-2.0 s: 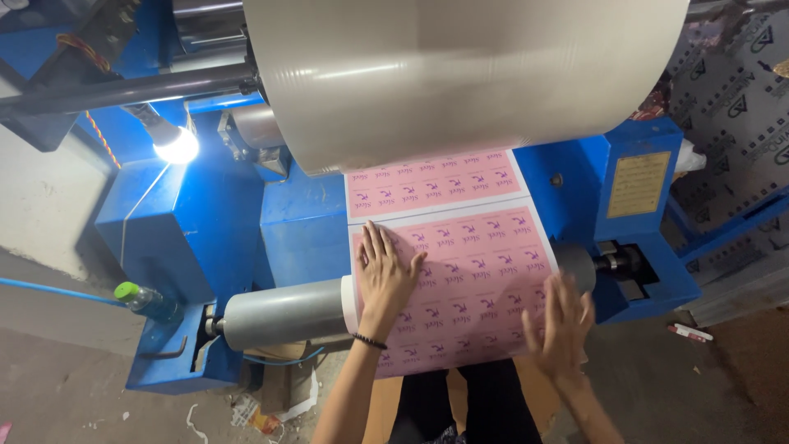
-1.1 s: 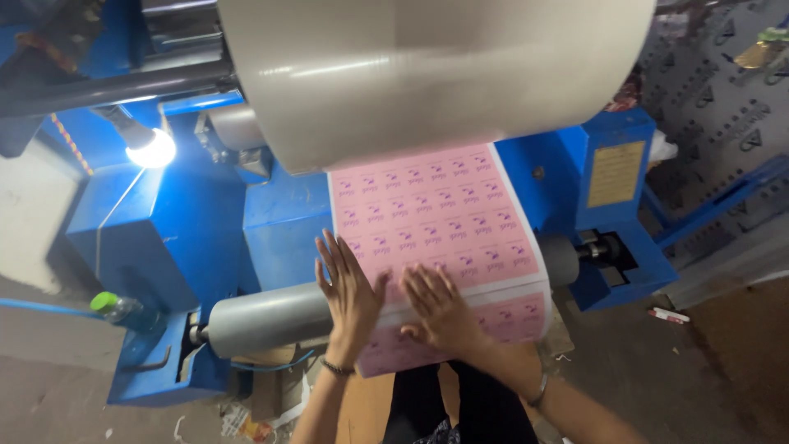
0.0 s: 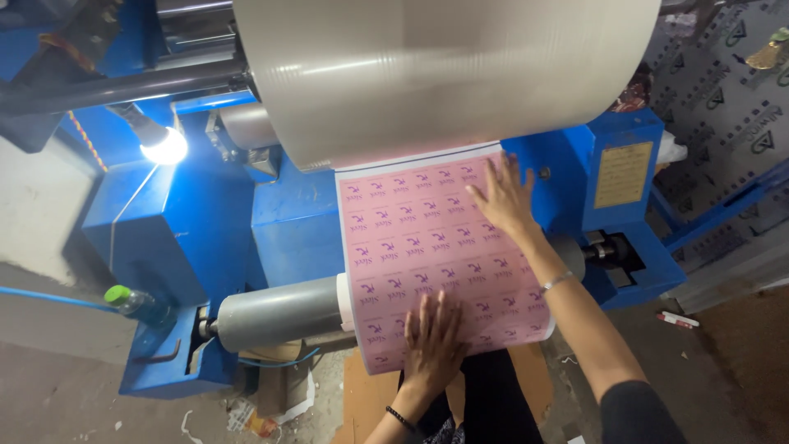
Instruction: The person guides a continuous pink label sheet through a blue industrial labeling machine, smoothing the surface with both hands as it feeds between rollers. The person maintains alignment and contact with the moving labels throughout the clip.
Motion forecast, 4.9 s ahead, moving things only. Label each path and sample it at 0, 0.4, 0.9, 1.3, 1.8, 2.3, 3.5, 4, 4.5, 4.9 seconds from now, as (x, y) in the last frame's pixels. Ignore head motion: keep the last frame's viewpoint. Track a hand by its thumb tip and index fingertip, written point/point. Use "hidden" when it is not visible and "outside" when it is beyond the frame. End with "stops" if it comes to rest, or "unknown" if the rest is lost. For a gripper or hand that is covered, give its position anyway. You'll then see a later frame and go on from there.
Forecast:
left hand: (468, 344)/(455, 302) (450, 375)/(441, 347) (412, 223)/(372, 201) (474, 285)/(448, 243) (465, 366)/(457, 330) (417, 314)/(383, 286) (484, 354)/(472, 313) (442, 360)/(422, 328) (433, 233)/(404, 205) (471, 267)/(443, 234)
right hand: (467, 187)/(485, 159) (446, 239)/(463, 202) (473, 301)/(486, 267) (520, 325)/(524, 305) (457, 197)/(481, 167) (436, 310)/(446, 271) (468, 216)/(502, 187) (423, 279)/(439, 237) (440, 336)/(453, 301) (493, 332)/(503, 310)

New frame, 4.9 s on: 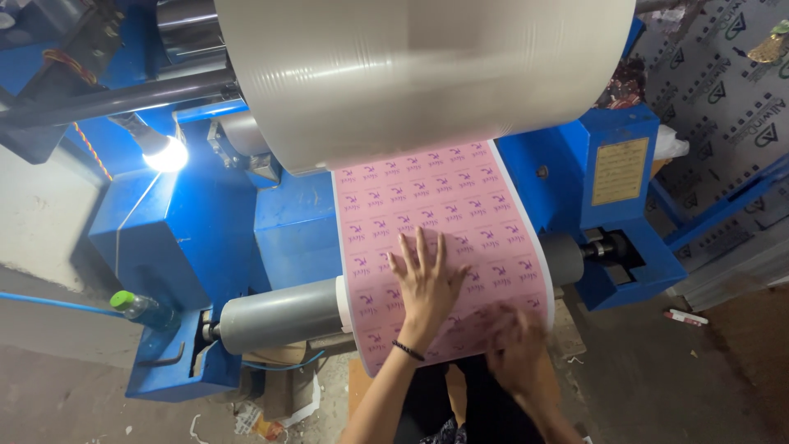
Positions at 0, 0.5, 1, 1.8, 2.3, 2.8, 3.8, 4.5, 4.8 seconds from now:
left hand: (466, 266)/(438, 233) (480, 333)/(458, 291) (412, 337)/(396, 296) (481, 281)/(453, 243) (480, 348)/(470, 308) (413, 304)/(376, 275) (466, 341)/(440, 292) (456, 391)/(439, 367) (419, 360)/(440, 323)
right hand: (491, 330)/(500, 308) (452, 214)/(471, 186) (431, 274)/(445, 238) (499, 325)/(517, 294) (438, 226)/(458, 185) (430, 285)/(443, 242) (458, 262)/(481, 224) (439, 326)/(454, 284) (445, 394)/(434, 331)

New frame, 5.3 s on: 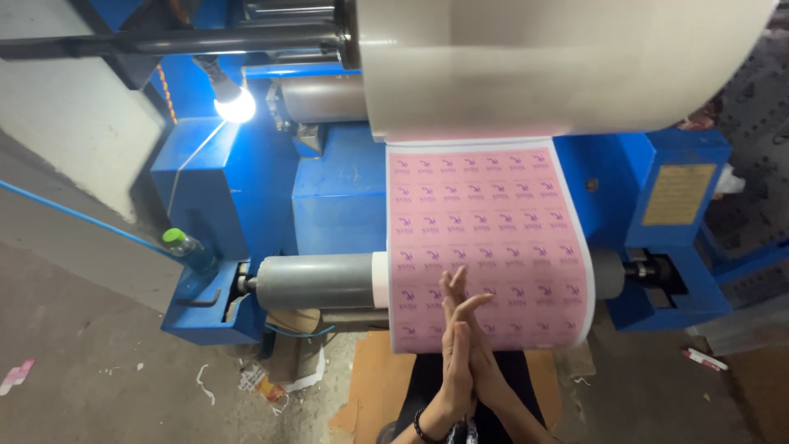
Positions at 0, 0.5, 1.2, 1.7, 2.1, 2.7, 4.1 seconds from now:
pink label sheet: (486, 247) (493, 252) (499, 260) (481, 250) (496, 259) stops
left hand: (456, 327)/(480, 294) (470, 279)/(447, 250) (490, 377)/(464, 341) (480, 218)/(456, 191) (486, 219)/(457, 194) (501, 280)/(464, 242) (485, 214)/(452, 190)
right hand: (463, 331)/(451, 295) (478, 259)/(466, 255) (476, 201)/(493, 169) (472, 245)/(487, 206) (488, 302)/(504, 266) (536, 229)/(560, 197) (472, 341)/(495, 300)

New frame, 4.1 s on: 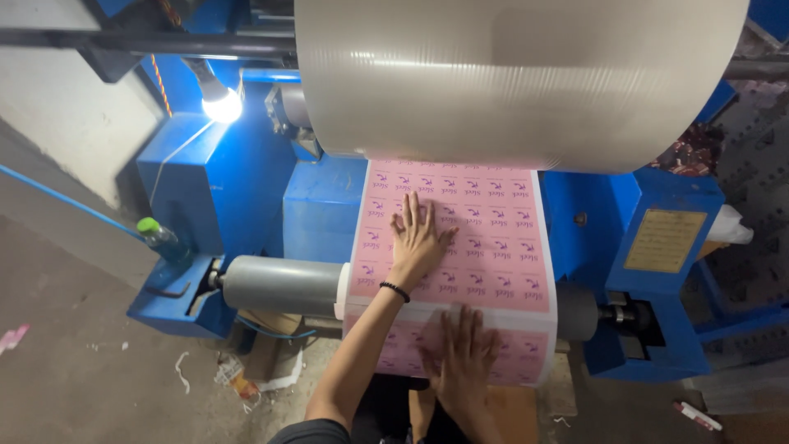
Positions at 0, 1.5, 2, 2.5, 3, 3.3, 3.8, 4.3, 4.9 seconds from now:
left hand: (455, 225)/(427, 198) (426, 396)/(419, 363) (412, 278)/(379, 248) (456, 229)/(430, 198) (456, 285)/(428, 246) (450, 332)/(426, 285) (414, 360)/(405, 321) (416, 285)/(425, 212) (406, 357)/(421, 272)
right hand: (423, 351)/(448, 313) (439, 233)/(480, 207) (441, 289)/(480, 253) (446, 360)/(475, 319) (492, 255)/(535, 232) (435, 221)/(470, 193) (416, 282)/(442, 242) (419, 361)/(441, 313) (504, 287)/(540, 261)

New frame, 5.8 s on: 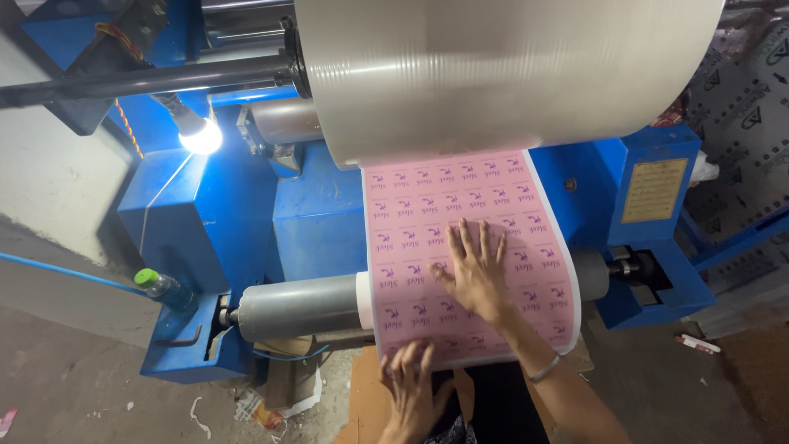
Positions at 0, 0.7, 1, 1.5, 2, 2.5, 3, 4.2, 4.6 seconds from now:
left hand: (456, 383)/(430, 346) (449, 219)/(424, 189) (453, 237)/(426, 207) (466, 297)/(434, 256) (466, 367)/(441, 318) (453, 283)/(424, 243) (445, 236)/(421, 206) (456, 341)/(425, 299) (445, 280)/(422, 235)
right hand: (432, 264)/(453, 225) (455, 353)/(470, 308) (494, 357)/(515, 319) (514, 243)/(547, 214) (459, 246)/(485, 213) (472, 312)/(501, 269) (493, 366)/(511, 327) (468, 276)/(498, 236) (481, 333)/(512, 291)

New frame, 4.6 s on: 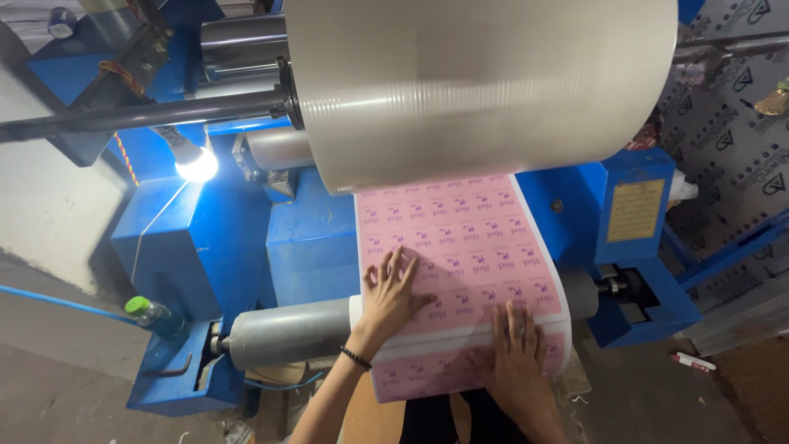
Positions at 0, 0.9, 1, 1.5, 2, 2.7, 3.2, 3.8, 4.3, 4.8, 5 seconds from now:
left hand: (436, 303)/(412, 258) (437, 340)/(414, 305) (438, 354)/(414, 319) (434, 373)/(401, 337) (410, 251)/(368, 226) (431, 327)/(380, 291) (432, 373)/(393, 342) (421, 251)/(393, 226) (428, 265)/(397, 236) (443, 330)/(405, 289) (447, 359)/(410, 317)
right hand: (473, 355)/(501, 312) (492, 260)/(513, 236) (470, 251)/(495, 218) (429, 315)/(441, 273) (449, 378)/(456, 346) (491, 253)/(528, 224) (436, 277)/(466, 238) (452, 352)/(484, 310) (510, 352)/(532, 323) (459, 255)/(487, 223) (451, 277)/(478, 243)

